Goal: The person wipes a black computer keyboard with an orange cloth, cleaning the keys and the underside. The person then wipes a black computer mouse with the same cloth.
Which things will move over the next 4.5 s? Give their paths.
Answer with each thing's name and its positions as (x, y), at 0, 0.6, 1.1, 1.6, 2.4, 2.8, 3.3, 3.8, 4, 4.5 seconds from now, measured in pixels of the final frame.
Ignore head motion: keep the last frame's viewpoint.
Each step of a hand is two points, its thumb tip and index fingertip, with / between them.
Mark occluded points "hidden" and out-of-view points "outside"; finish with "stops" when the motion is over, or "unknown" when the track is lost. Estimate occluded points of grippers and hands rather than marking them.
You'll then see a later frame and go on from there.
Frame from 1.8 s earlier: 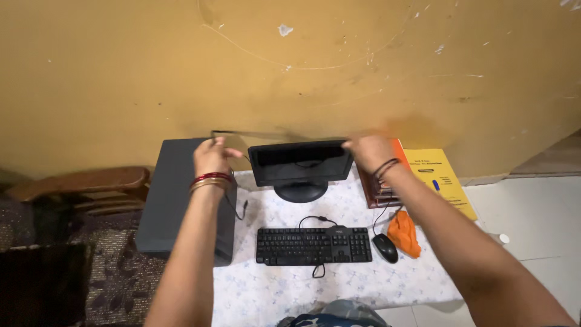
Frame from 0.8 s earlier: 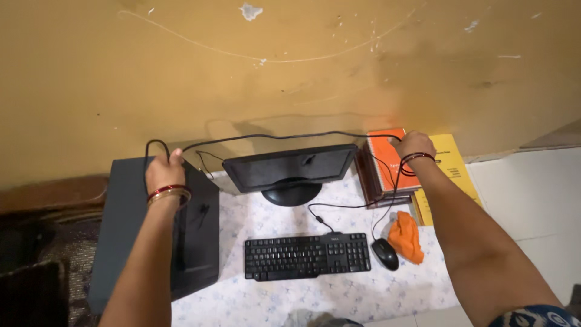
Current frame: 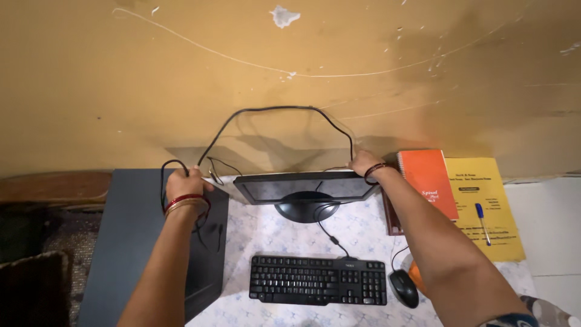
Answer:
black cable: (254, 110) (243, 133) (174, 143) (151, 83) (194, 69) (134, 108) (117, 86) (102, 95) (90, 97) (68, 91)
left hand: (195, 166)/(199, 178) (185, 152)/(186, 149) (147, 114)/(159, 112) (165, 121)/(170, 119) (158, 212)/(168, 208) (135, 99)/(131, 92) (72, 102)/(81, 111) (66, 131)/(70, 132) (60, 139)/(64, 140) (75, 158)/(83, 157)
right hand: (347, 163)/(353, 152) (276, 183)/(275, 171) (216, 181)/(214, 162) (224, 129)/(224, 131) (188, 63)/(178, 62) (127, 89)/(111, 79) (210, 139)/(213, 139) (175, 118)/(175, 120) (138, 120)/(135, 121) (144, 146)/(143, 142)

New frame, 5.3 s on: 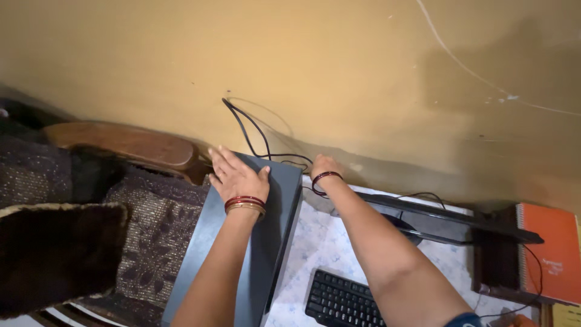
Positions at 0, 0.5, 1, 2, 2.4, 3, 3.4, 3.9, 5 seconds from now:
black cable: (252, 123) (238, 118) (251, 123) (240, 130) (289, 156) stops
left hand: (268, 167)/(223, 144) (266, 161)/(239, 141) (269, 161)/(244, 141) (264, 167)/(238, 153) (263, 167)/(238, 155) (265, 170)/(249, 155) (315, 242)/(308, 232) (349, 306)/(345, 295) outside
right hand: (315, 167)/(318, 166) (286, 161)/(289, 166) (292, 169)/(293, 172) (286, 141)/(278, 148) (262, 133)/(257, 146) (330, 175)/(320, 174) (392, 232)/(381, 227) outside/(438, 320) outside

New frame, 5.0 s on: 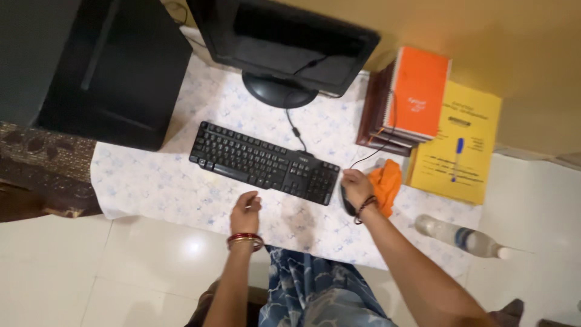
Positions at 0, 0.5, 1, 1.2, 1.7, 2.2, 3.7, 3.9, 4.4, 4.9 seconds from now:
black computer keyboard: (264, 163) (263, 161) (262, 152) (262, 148) (267, 149) (267, 149) (255, 145) (257, 144) (256, 145) (269, 149)
orange cloth: (386, 186) (386, 186) (386, 186) (386, 186) (381, 185) (367, 188) (301, 169) (310, 181) (307, 182) (316, 180)
left hand: (259, 198)/(257, 191) (259, 186)/(243, 184) (240, 167)/(229, 171) (244, 167)/(234, 167) (296, 190)/(297, 187) (351, 199)/(334, 171) (208, 155)/(185, 147) (207, 150)/(178, 141) (203, 145)/(186, 138) (215, 155)/(199, 146)
right hand: (342, 180)/(341, 172) (321, 195)/(333, 188) (321, 184)/(332, 173) (323, 182)/(331, 171) (374, 207)/(377, 195) (361, 210)/(364, 197) (303, 173)/(314, 162) (315, 183)/(321, 174) (315, 188)/(318, 174) (325, 184)/(329, 172)

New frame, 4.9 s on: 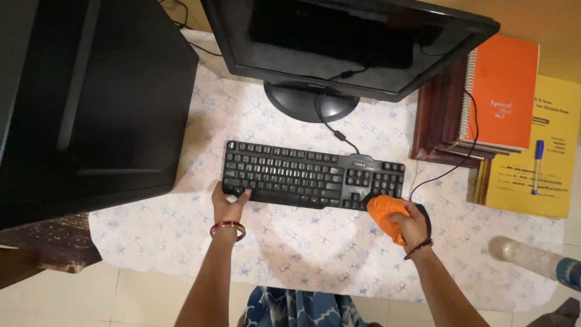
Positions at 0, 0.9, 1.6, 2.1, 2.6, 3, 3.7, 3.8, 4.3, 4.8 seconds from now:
orange cloth: (387, 215) (325, 189) (325, 194) (325, 194) (324, 191) (324, 190) (342, 204) (341, 217) (328, 219) (393, 190)
left hand: (248, 192)/(225, 181) (255, 202)/(211, 186) (256, 203)/(217, 185) (257, 203)/(218, 185) (242, 201)/(217, 184) (238, 195)/(215, 180) (241, 188)/(222, 175) (239, 190)/(222, 176) (244, 198)/(223, 178) (235, 191)/(221, 175)
right hand: (391, 216)/(394, 200) (327, 198)/(325, 181) (328, 203)/(328, 189) (321, 200)/(328, 187) (320, 198)/(328, 184) (324, 199)/(327, 185) (337, 213)/(346, 196) (338, 223)/(347, 202) (329, 223)/(338, 204) (395, 194)/(406, 183)

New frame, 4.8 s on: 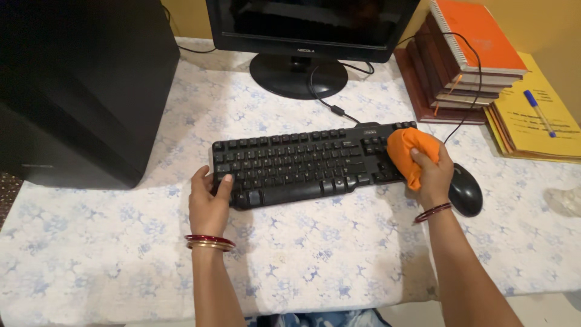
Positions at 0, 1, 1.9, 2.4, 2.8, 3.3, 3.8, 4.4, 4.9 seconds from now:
black computer keyboard: (320, 163) (327, 170) stops
orange cloth: (409, 153) (285, 176) (222, 152) (222, 160) (254, 146) (229, 158) (237, 153) (252, 151) (266, 153)
left hand: (228, 178)/(207, 167) (218, 171)/(204, 162) (213, 178)/(205, 155) (211, 181)/(207, 153) (211, 176)/(208, 153) (235, 174)/(216, 151) (226, 170)/(216, 153) (241, 173)/(216, 153) (249, 180)/(215, 154)
right hand: (414, 152)/(421, 138) (284, 178)/(292, 153) (239, 160)/(211, 147) (245, 166)/(214, 161) (244, 151)/(239, 135) (243, 160)/(221, 154) (238, 159)/(229, 151) (253, 157)/(244, 149) (266, 161)/(258, 150)

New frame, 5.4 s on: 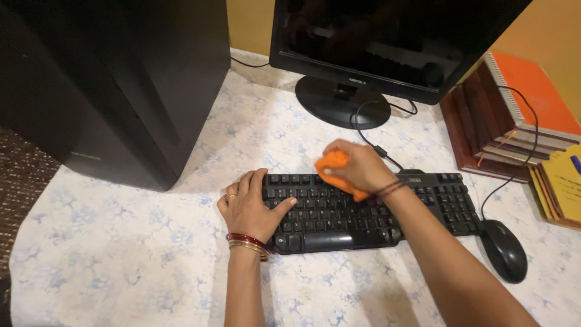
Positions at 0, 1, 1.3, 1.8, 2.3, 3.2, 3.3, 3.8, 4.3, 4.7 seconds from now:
orange cloth: (335, 169) (340, 174) (373, 171) (363, 167) (380, 177) (425, 166) (452, 174) (438, 171) (457, 171) (422, 202)
left hand: (295, 204)/(265, 173) (343, 217)/(312, 171) (343, 216)/(312, 170) (343, 218)/(312, 173) (343, 221)/(313, 174) (342, 223)/(313, 176) (342, 222)/(313, 175) (343, 222)/(313, 176) (340, 212)/(314, 174) (258, 181)/(253, 171)
right hand: (323, 171)/(326, 157) (332, 174)/(338, 164) (360, 168)/(364, 158) (356, 164)/(361, 156) (371, 178)/(377, 167) (419, 158)/(422, 153) (439, 165)/(440, 160) (435, 164)/(440, 158) (457, 162)/(465, 159) (429, 192)/(437, 182)

